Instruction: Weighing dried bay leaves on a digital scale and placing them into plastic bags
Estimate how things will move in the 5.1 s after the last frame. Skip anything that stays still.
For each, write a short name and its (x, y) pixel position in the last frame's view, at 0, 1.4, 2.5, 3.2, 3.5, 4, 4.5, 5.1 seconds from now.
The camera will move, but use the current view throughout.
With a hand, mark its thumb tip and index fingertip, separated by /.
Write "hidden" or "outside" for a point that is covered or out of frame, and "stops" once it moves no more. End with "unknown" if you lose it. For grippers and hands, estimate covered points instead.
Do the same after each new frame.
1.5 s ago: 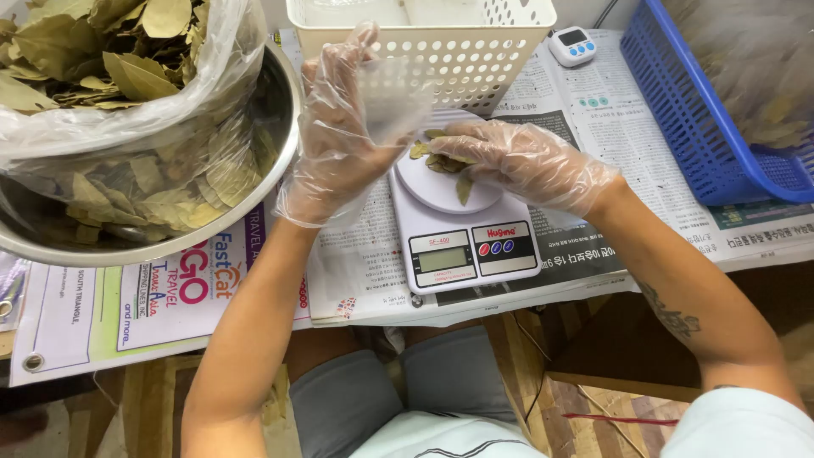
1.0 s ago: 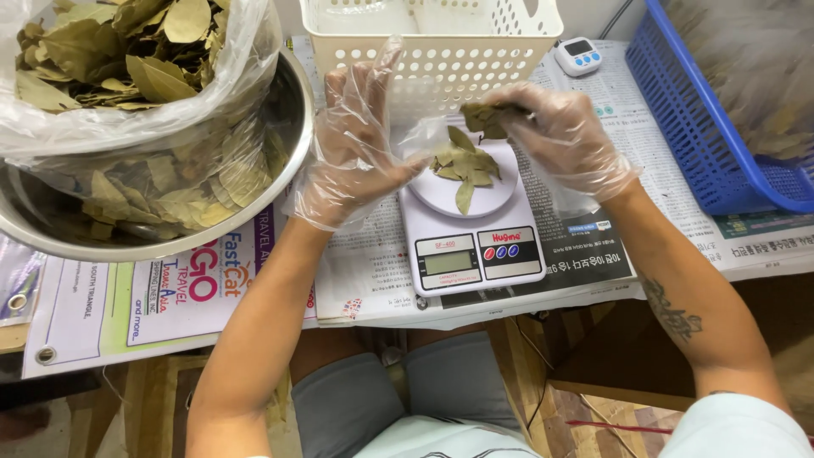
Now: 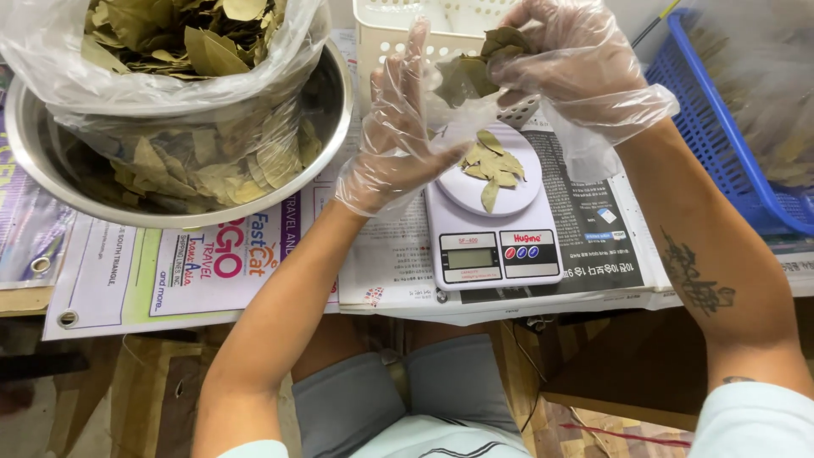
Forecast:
small clear plastic bag: (455, 102) (478, 95) (489, 86) (493, 124) (497, 114) (492, 116) (483, 134) (442, 87)
bunch of dried bay leaves: (477, 71) (476, 97) (486, 89) (492, 127) (489, 111) (487, 112) (479, 136) (442, 81)
left hand: (475, 131)/(418, 44) (485, 138)/(420, 31) (485, 153)/(485, 120) (486, 163)/(486, 142) (488, 154)/(493, 139) (482, 147)/(488, 130) (479, 152)/(485, 138) (443, 101)/(442, 77)
right hand: (493, 74)/(498, 41) (525, 62)/(519, 55) (501, 78)/(487, 68) (511, 123)/(500, 118) (509, 96)/(508, 83) (516, 114)/(504, 91) (504, 116)/(464, 98) (493, 206)/(494, 196)

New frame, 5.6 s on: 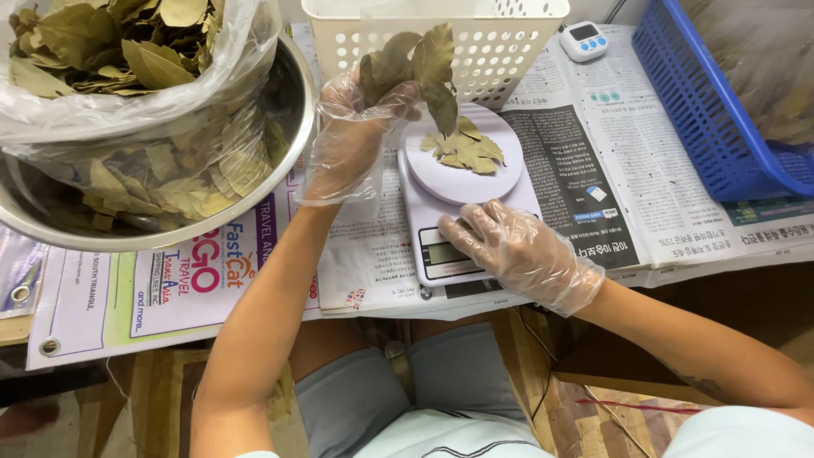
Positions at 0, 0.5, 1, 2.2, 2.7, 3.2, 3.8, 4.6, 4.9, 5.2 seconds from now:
small clear plastic bag: (412, 76) (403, 73) (396, 68) (413, 78) (423, 95) (437, 104) (440, 109) stops
bunch of dried bay leaves: (412, 71) (403, 66) (396, 64) (413, 71) (423, 87) (435, 97) (437, 101) (431, 106) stops
bunch of dried bay leaves: (466, 148) (466, 148) (446, 156) (469, 189) (492, 161) (517, 130) outside (450, 34) (442, 52) (453, 54)
left hand: (416, 95)/(416, 71) (410, 86)/(407, 58) (403, 85)/(394, 49) (421, 97)/(419, 67) (428, 109)/(430, 83) (435, 126)/(437, 87) (426, 135)/(429, 105) (429, 135)/(436, 94) (430, 140)/(440, 113) (428, 138)/(441, 98)
right hand: (476, 231)/(444, 213) (496, 133)/(479, 109) (437, 179)/(417, 146) (480, 208)/(452, 182) (487, 211)/(457, 180) (513, 132)/(495, 118) (461, 10)/(461, 10) (456, 54)/(438, 40) (473, 50)/(437, 20) (461, 66)/(446, 59)

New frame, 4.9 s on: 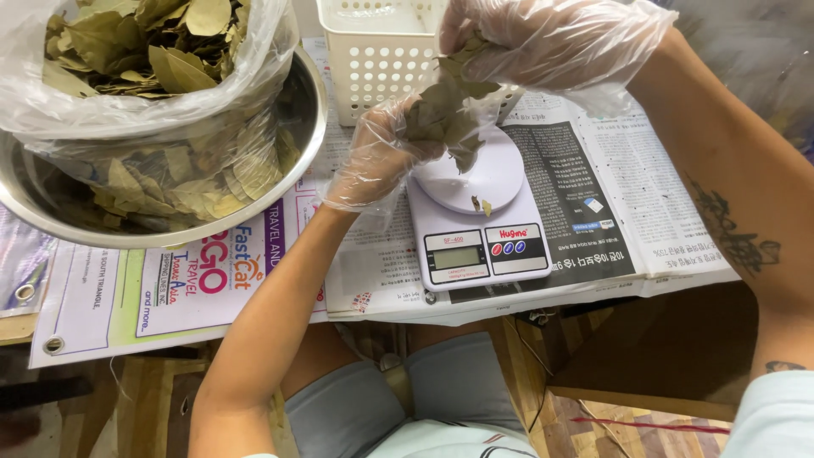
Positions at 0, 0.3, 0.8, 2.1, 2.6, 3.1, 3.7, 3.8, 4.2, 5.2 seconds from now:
small clear plastic bag: (450, 122) (454, 123) (456, 121) (455, 121) (447, 120) (421, 90) (419, 96) stops
bunch of dried bay leaves: (441, 125) (441, 125) (442, 126) (439, 127) (437, 125) (413, 90) stops
bunch of dried bay leaves: (463, 74) (472, 77) (489, 52) (467, 107) (457, 89) (433, 81) stops
long dried bay leaf: hidden hidden hidden hidden hidden hidden (454, 154) (454, 154) (448, 155) (462, 185)
left hand: (437, 154)/(448, 129) (436, 151)/(450, 114) (436, 155)/(450, 118) (437, 156)/(450, 116) (437, 146)/(442, 119) (417, 108)/(416, 79) stops
right hand: (481, 72)/(448, 44) (471, 86)/(457, 79) (486, 69)/(471, 57) (516, 97)/(475, 67) (470, 46)/(467, 39) unknown

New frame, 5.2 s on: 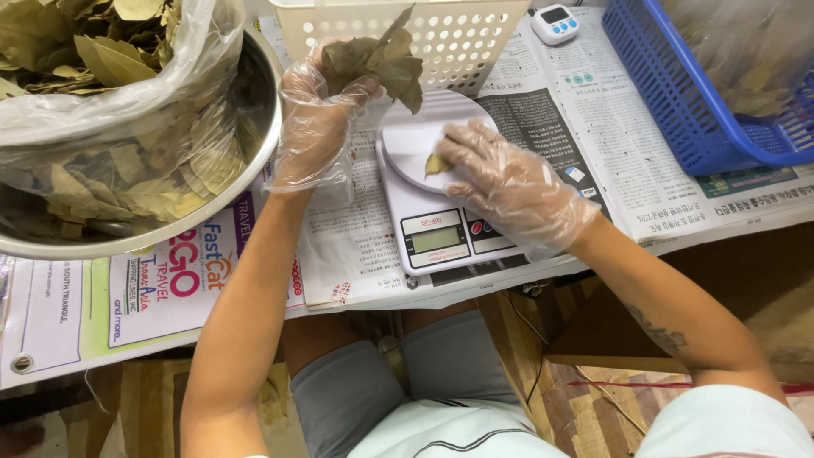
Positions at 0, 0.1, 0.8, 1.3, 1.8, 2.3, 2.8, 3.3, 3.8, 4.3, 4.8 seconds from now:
small clear plastic bag: (376, 69) (377, 67) (422, 84) (415, 78) (410, 85) (411, 70) (412, 69) (407, 73) (413, 82) (403, 77) (408, 70)
bunch of dried bay leaves: (371, 67) (372, 66) (417, 87) (412, 78) (408, 99) (406, 79) (409, 69) (404, 73) (410, 82) (401, 81) (408, 75)
left hand: (380, 87)/(373, 50) (380, 88)/(375, 56) (427, 103)/(415, 62) (425, 85)/(406, 43) (387, 66)/(379, 60) (401, 71)/(388, 54) (410, 74)/(393, 56) (414, 97)/(396, 66) (407, 97)/(395, 76) (414, 111)/(401, 73) (415, 94)/(401, 69)
right hand: (449, 186)/(437, 146) (451, 177)/(440, 136) (448, 75)/(448, 52) (441, 78)/(442, 53) (430, 67)/(439, 76) (439, 62)/(468, 20) (431, 75)/(437, 59) (422, 75)/(434, 74) (427, 100)/(419, 63) (427, 74)/(433, 63) (421, 62)/(428, 73)

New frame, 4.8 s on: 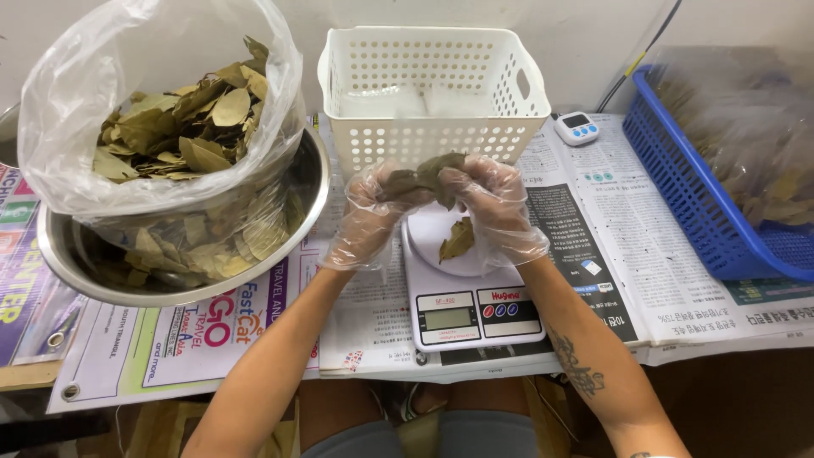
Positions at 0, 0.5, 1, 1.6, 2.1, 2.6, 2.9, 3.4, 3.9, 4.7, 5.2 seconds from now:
small clear plastic bag: (425, 176) (425, 168) (425, 179) (658, 176) outside (812, 199) (810, 185) outside (802, 169) (770, 186) (796, 179)
bunch of dried bay leaves: (425, 179) (425, 174) (425, 179) (653, 180) (802, 214) (774, 211) hidden hidden hidden (749, 212) (784, 200)
left hand: (430, 194)/(419, 174) (415, 172)/(414, 173) (419, 198)/(412, 183) (635, 193)/(646, 152) (788, 186)/(791, 188) (733, 166)/(759, 149) (695, 205)/(724, 169) (624, 253)/(631, 227) (777, 200)/outside (748, 157)/(763, 109) (789, 131)/(812, 59)
right hand: (435, 170)/(442, 177) (439, 176)/(448, 164) (446, 182)/(451, 172) (673, 191)/(690, 171) outside (719, 229)/(728, 232) (715, 208)/(729, 225) outside (762, 204)/outside (804, 190)/outside outside

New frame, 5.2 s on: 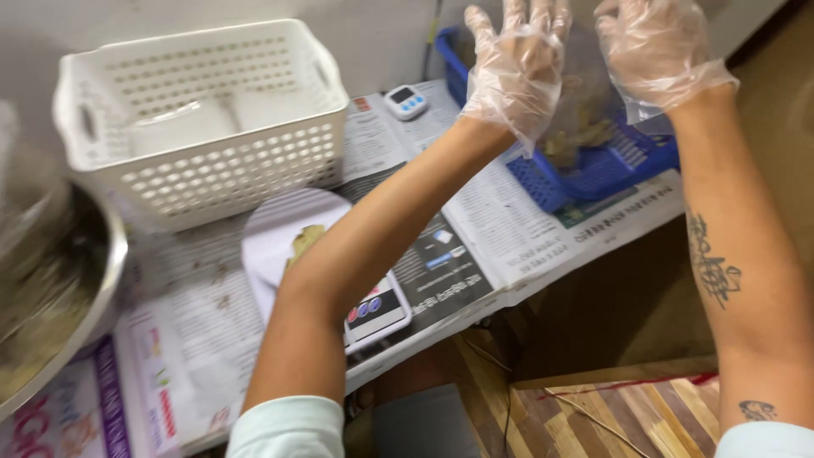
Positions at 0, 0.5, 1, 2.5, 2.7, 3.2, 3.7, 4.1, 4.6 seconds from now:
small clear plastic bag: hidden hidden (246, 111) (184, 39) (175, 106) (231, 184) (206, 181) (211, 182) (222, 170)
left hand: (563, 64)/outside (6, 105)/outside (173, 128)/(169, 124) (129, 40)/(95, 22) (172, 125)/(102, 41) (200, 185)/(227, 175) (171, 167)/(165, 176) (162, 165)/(157, 175) (157, 169)/(112, 159)
right hand: (608, 22)/(608, 14) (195, 70)/(186, 45) (252, 135)/(252, 105) outside/(224, 2) (223, 60)/(226, 82) (243, 147)/(252, 169) (233, 186)/(241, 141) (268, 169)/(263, 165) (269, 160)/(291, 161)

